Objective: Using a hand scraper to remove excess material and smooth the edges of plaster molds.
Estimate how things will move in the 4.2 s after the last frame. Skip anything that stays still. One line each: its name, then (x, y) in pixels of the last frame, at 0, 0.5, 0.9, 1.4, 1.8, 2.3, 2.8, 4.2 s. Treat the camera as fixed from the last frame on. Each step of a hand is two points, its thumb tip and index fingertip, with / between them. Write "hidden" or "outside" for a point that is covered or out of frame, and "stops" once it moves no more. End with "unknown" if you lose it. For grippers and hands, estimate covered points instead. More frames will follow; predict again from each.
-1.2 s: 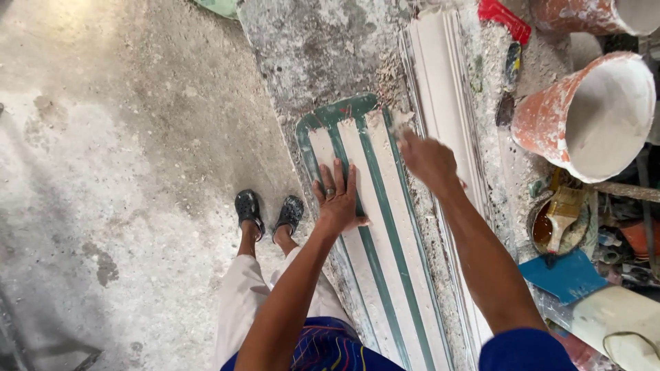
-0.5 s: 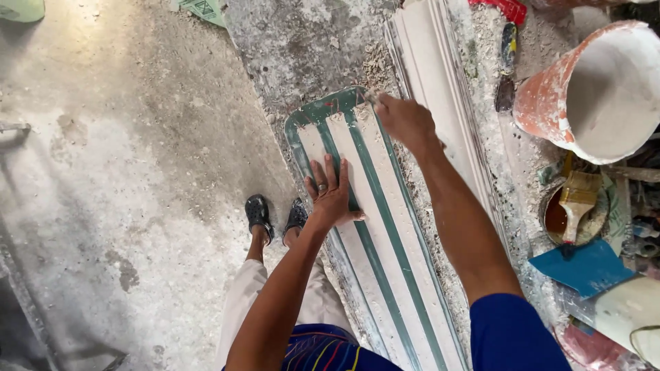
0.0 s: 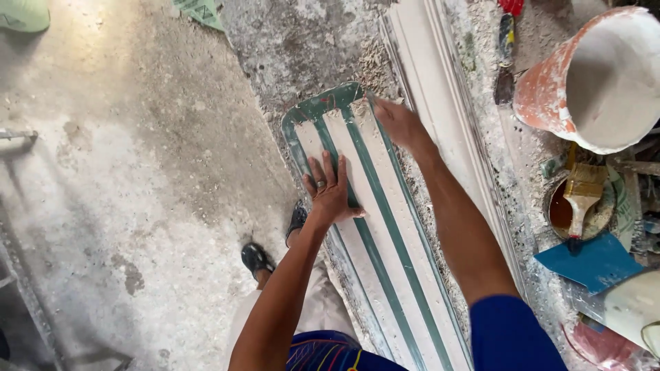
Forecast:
hand scraper with red handle: (397, 122) (434, 216) (489, 365) outside outside outside outside outside
left hand: (364, 214)/(342, 156) (363, 214)/(343, 179) (361, 310)/(352, 289) outside outside outside outside outside
right hand: (374, 108)/(374, 101) (424, 212)/(426, 217) (482, 357)/(487, 358) outside outside outside outside outside

